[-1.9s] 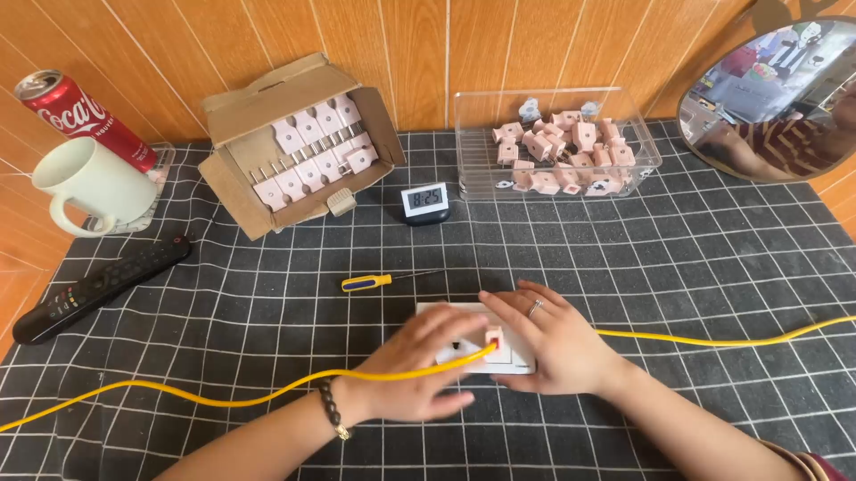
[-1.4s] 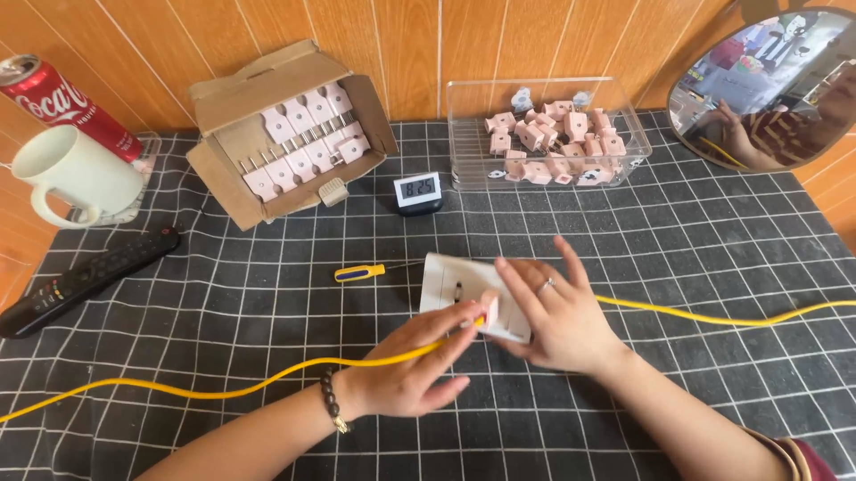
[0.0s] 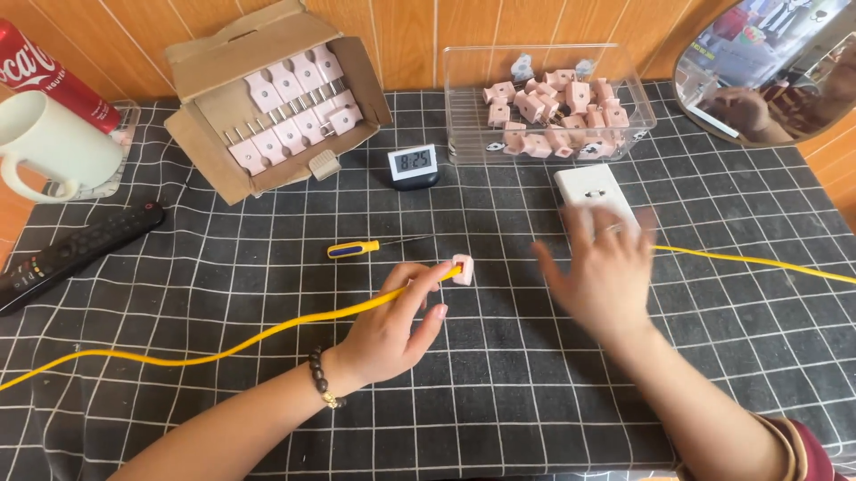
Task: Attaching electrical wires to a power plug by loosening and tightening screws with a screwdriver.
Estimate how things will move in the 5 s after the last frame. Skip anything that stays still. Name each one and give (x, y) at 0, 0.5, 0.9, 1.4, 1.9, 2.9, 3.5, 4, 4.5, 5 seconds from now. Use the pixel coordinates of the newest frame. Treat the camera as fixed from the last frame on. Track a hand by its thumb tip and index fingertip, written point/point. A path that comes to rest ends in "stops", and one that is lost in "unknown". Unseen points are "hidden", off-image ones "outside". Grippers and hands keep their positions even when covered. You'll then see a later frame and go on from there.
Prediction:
yellow cable with stripped end: (241, 347) (259, 362) (235, 350) (249, 349) (262, 341) (264, 337) (260, 338) (276, 325) (261, 330) (263, 331)
yellow and blue screwdriver: (374, 244) (374, 244) (374, 244) (431, 277) (433, 274) (432, 271) (427, 281) (431, 275) (422, 272) (428, 266)
pink plug casing: (463, 270) (506, 281) (506, 271) (502, 274) (497, 272) (511, 264) stops
left hand: (443, 310)/(452, 264) (467, 377)/(495, 305) (378, 253)/(397, 221) (411, 288)/(428, 273) (411, 289)/(442, 285) (417, 290)/(435, 278) (415, 307)/(436, 287) (408, 285)/(424, 275) (400, 266)/(415, 268) (413, 277)/(428, 251)
right hand: (535, 245)/(570, 204) (514, 255)/(483, 275) (520, 259)/(489, 243) (517, 264)/(488, 246) (513, 269)/(488, 245) (523, 260)/(502, 235) (519, 271)/(500, 241) (508, 274)/(509, 236) stops

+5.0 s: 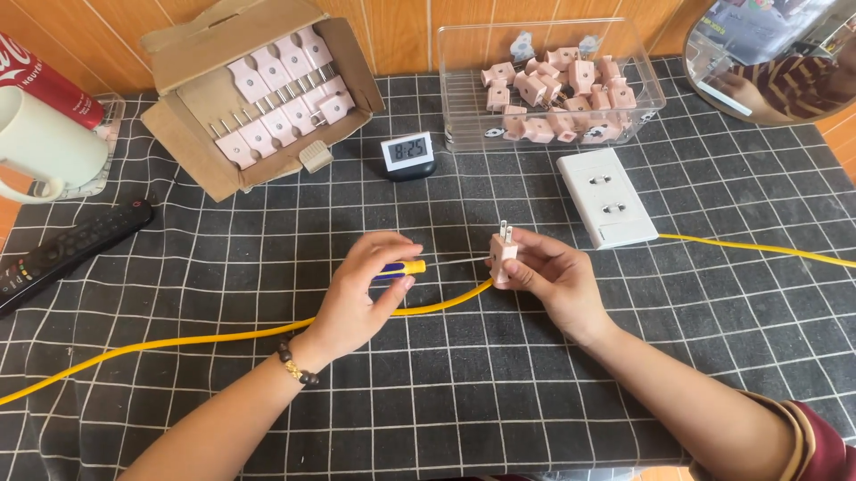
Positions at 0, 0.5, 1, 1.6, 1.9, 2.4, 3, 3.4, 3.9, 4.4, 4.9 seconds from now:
yellow and blue screwdriver: (417, 267) (414, 270) (413, 279) (419, 270) (418, 272) (417, 275) (418, 271) (418, 272) (417, 276) (422, 303) (438, 328)
pink plug casing: (503, 259) (500, 265) (500, 266) (502, 261) (503, 263) (502, 263) (504, 261) (505, 264) (503, 267) (507, 276) (506, 268)
left hand: (407, 274)/(421, 247) (403, 265)/(414, 254) (398, 268)/(410, 262) (410, 275)/(418, 251) (409, 280)/(420, 252) (406, 269)/(418, 261) (414, 285)/(422, 254) (416, 285)/(425, 261) (415, 282)/(424, 264) (437, 313)/(424, 300) (430, 329)/(437, 316)
right hand: (503, 266)/(505, 233) (500, 274)/(502, 237) (498, 278)/(502, 240) (498, 268)/(501, 236) (499, 272)/(503, 237) (499, 277)/(505, 239) (501, 274)/(507, 238) (498, 276)/(506, 241) (495, 281)/(501, 246) (502, 281)/(507, 254) (509, 260)/(484, 243)

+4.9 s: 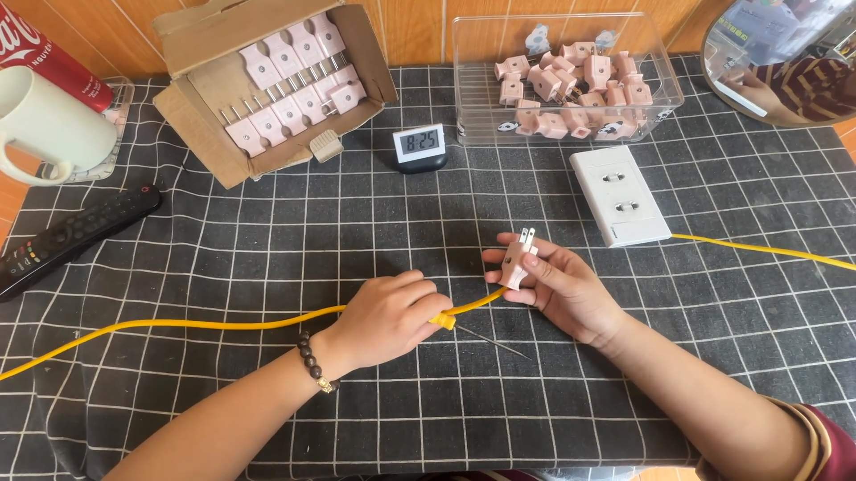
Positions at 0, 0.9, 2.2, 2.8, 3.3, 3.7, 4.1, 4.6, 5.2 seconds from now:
yellow and blue screwdriver: (447, 322) (446, 325) (448, 326) (433, 280) (432, 274) (446, 284) (442, 277) (441, 276) (429, 281)
pink plug casing: (518, 263) (511, 265) (566, 232) stops
metal plug prong: hidden (526, 234) (521, 243) (526, 262) (522, 264) (529, 249) (526, 259) (526, 265) (516, 266)
metal plug prong: hidden (519, 238) (511, 243) (512, 245) (513, 254) (514, 243) (515, 249) (515, 253) (508, 252)
left hand: (439, 323)/(446, 310) (438, 326)/(447, 313) (439, 327)/(447, 316) (430, 289)/(441, 269) (418, 281)/(446, 272) (436, 301)/(454, 273) (424, 286)/(446, 273) (422, 284)/(446, 273) (410, 271)/(427, 273)
right hand: (522, 255)/(496, 238) (533, 253)/(494, 245) (537, 250)/(517, 250) (530, 259)/(526, 255) (523, 265)/(517, 262) (531, 259)/(531, 256) (527, 258)/(525, 253) (528, 264)/(523, 262) (514, 270)/(515, 267)

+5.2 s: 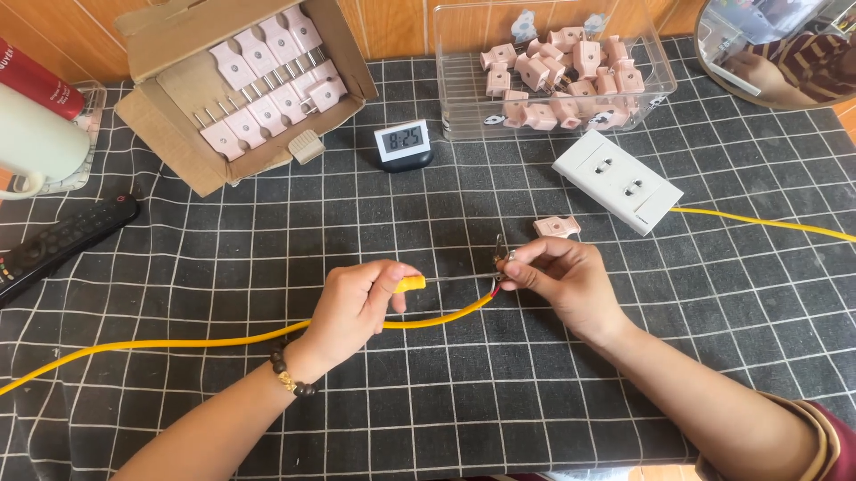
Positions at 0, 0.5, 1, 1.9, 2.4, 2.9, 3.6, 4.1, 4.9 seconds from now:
yellow and blue screwdriver: (417, 282) (419, 280) (428, 320) (438, 324) (439, 331) (415, 279) (421, 289) (419, 278) (438, 328)
metal plug prong: (508, 262) (511, 261) (511, 261) (504, 227) (479, 237) stops
metal plug prong: (499, 249) (499, 248) (499, 253) (493, 250) (505, 266) (511, 264) (509, 266) (510, 263) (516, 256)
left hand: (397, 273)/(416, 274) (422, 294)/(428, 266) (444, 335)/(444, 312) (435, 327)/(442, 315) (440, 335)/(448, 317) (410, 285)/(422, 269) (407, 293)/(421, 279) (418, 284)/(428, 254) (430, 326)/(438, 312)
right hand: (505, 267)/(507, 263) (510, 261)/(509, 257) (510, 263)/(507, 259) (532, 248)/(507, 215) (506, 269)/(492, 261) (511, 260)/(497, 259) (505, 264)/(499, 262) (509, 259)/(502, 255) (517, 248)/(509, 250)

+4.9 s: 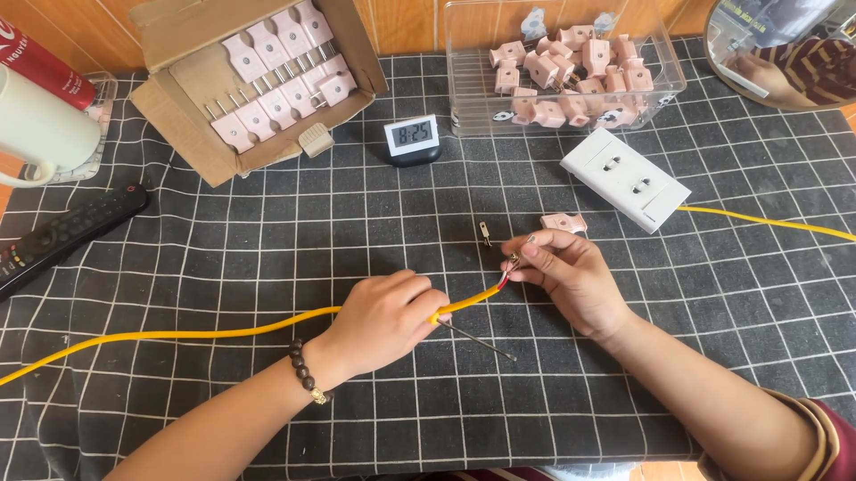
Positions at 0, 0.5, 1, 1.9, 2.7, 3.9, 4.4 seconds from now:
yellow cable with stripped end: (254, 330) (255, 322) (256, 320) (259, 330) (260, 330) (230, 283) (230, 283)
yellow and blue screwdriver: (443, 322) (436, 313) (435, 314) (435, 333) (433, 333) (429, 362) (441, 367)
metal plug prong: (522, 253) (520, 252) (519, 256) (530, 265) (522, 267) (493, 305) (474, 340)
left hand: (435, 320)/(443, 306) (429, 309)/(439, 297) (428, 309)/(438, 296) (440, 317)/(451, 311) (439, 316)/(449, 311) (454, 323)/(492, 316) (456, 332)/(472, 334)
right hand: (523, 244)/(516, 247) (523, 246)/(520, 262) (524, 248)/(520, 259) (537, 251)/(530, 266) (531, 255)/(523, 269) (495, 299)/(488, 303) (472, 338)/(466, 345)

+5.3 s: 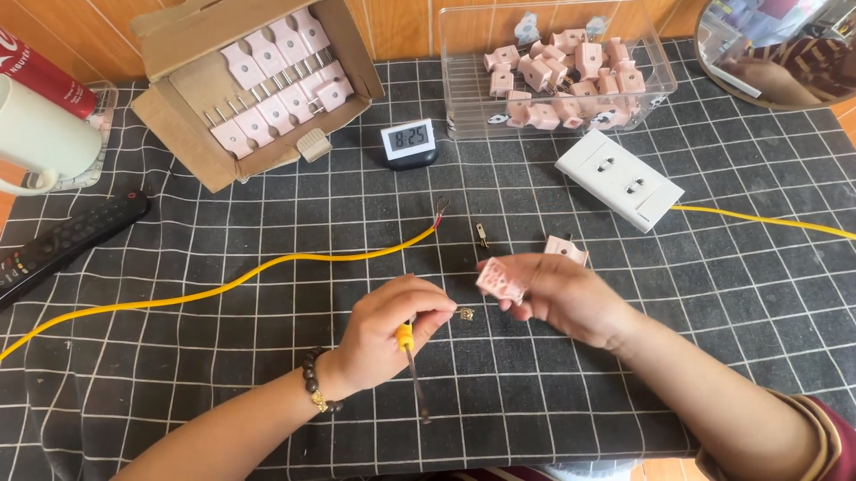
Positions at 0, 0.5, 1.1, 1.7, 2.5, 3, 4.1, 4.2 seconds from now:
yellow and blue screwdriver: (407, 343) (430, 352) (425, 347) (432, 273) (434, 291) (440, 288) stops
pink plug casing: (500, 282) (487, 326) (489, 313) (526, 247) (523, 258) stops
metal plug prong: (463, 313) (477, 324) (465, 301) (515, 239) (508, 246) stops
left hand: (448, 315)/(456, 308) (453, 324)/(467, 319) (448, 312)/(460, 300) (428, 288)/(432, 264) (428, 301)/(439, 281) (435, 301)/(455, 294) (446, 309)/(456, 276) (440, 302)/(452, 282)
right hand: (507, 275)/(479, 275) (469, 353)/(465, 341) (479, 313)/(468, 316) (511, 251)/(514, 235) (506, 262)/(507, 242) stops

